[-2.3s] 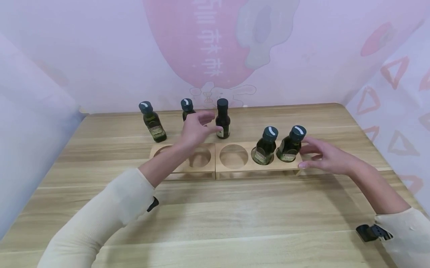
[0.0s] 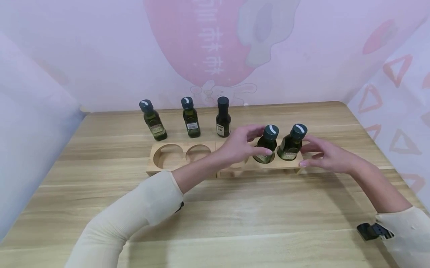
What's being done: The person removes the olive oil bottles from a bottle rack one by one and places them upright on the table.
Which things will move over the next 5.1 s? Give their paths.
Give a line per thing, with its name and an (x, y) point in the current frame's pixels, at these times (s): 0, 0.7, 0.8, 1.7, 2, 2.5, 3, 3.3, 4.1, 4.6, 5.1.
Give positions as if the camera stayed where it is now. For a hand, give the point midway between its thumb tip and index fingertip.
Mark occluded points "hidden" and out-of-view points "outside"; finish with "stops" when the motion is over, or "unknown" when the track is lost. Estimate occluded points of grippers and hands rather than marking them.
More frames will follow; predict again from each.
green olive oil bottle: (267, 144) (267, 145) (267, 145) (269, 144) (268, 143) (267, 141) (267, 135) (268, 130) (265, 120) (263, 117) (262, 115)
left hand: (261, 138) (264, 140) (264, 139) (265, 139) (265, 137) (264, 134) (265, 128) (266, 123) (262, 112) (260, 108) (260, 106)

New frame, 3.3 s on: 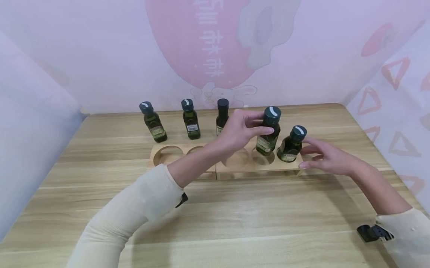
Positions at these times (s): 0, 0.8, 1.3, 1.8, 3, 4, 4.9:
green olive oil bottle: (268, 132) (265, 122) (263, 118) (262, 116) (261, 117) (258, 119) (256, 118)
left hand: (266, 124) (262, 114) (260, 110) (260, 108) (259, 109) (255, 111) (253, 109)

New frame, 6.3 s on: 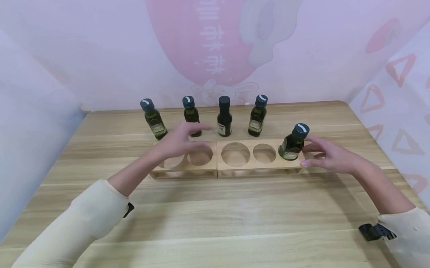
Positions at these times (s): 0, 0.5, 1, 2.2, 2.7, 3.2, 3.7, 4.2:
left hand: (204, 136) (179, 143) (157, 150) (151, 156) stops
right hand: (290, 150) (290, 151) (290, 151) (290, 150) (289, 149) (288, 142) (282, 141) (282, 141)

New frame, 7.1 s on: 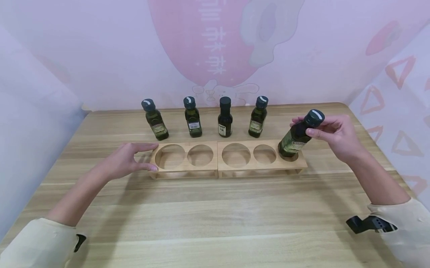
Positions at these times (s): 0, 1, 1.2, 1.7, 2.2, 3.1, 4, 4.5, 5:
green olive oil bottle: (300, 135) (300, 125) (300, 123) (299, 120) (295, 117) (289, 115) (285, 116) stops
right hand: (291, 127) (292, 117) (291, 114) (290, 110) (286, 107) (280, 105) (275, 108) stops

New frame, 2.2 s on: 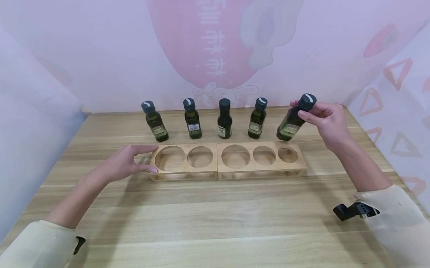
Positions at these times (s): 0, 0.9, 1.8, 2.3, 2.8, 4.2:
green olive oil bottle: (294, 118) (289, 116) (284, 118) stops
right hand: (285, 109) (279, 107) (274, 109) stops

